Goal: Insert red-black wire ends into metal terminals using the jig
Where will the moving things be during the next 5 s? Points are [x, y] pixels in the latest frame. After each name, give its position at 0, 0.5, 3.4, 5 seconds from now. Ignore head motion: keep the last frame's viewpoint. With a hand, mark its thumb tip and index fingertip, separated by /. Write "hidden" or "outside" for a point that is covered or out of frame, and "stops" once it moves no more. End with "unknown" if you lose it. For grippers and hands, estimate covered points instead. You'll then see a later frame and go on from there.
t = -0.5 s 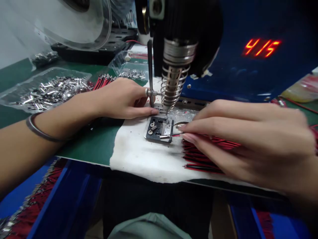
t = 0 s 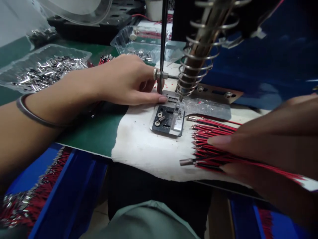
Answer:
red-black wire with metal terminal: [193, 133] [197, 138] [195, 158] [218, 151]

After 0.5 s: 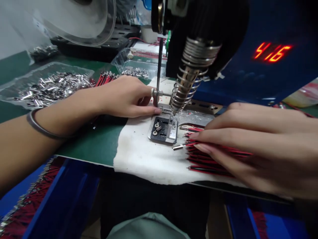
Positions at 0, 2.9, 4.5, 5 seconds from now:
red-black wire with metal terminal: [189, 144] [189, 161] [205, 155] [227, 87]
right hand: [204, 145]/[199, 145] [196, 153]/[200, 156] [201, 157]/[204, 146] [216, 100]/[213, 103]

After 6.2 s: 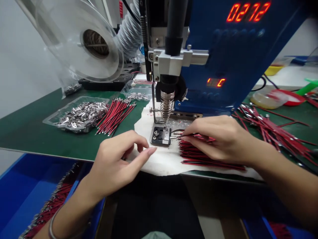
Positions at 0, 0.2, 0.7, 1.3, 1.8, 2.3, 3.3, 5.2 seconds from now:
red-black wire with metal terminal: [182, 135] [176, 141] [172, 143] [173, 141] [175, 140] [177, 136] [174, 138] hidden
left hand: [151, 147]/[145, 153] [162, 147]/[152, 157] [165, 146]/[151, 160] [170, 153]/[156, 167] [182, 150]/[182, 169] [192, 145]/[195, 165] [195, 151]/[184, 172] [106, 114]/[96, 124]
right hand: [186, 138]/[186, 140] [183, 141]/[182, 142] [180, 143]/[179, 145] [180, 139]/[181, 144] [182, 140]/[183, 144] [180, 135]/[184, 140] [180, 140]/[178, 143] [171, 157]/[172, 161]

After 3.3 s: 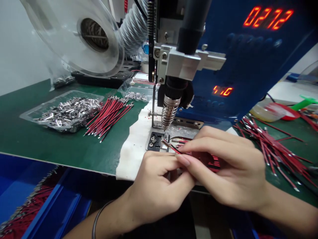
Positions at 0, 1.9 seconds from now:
left hand: [197, 166]/[182, 190] [99, 113]/[86, 124]
right hand: [182, 154]/[179, 157] [168, 169]/[169, 173]

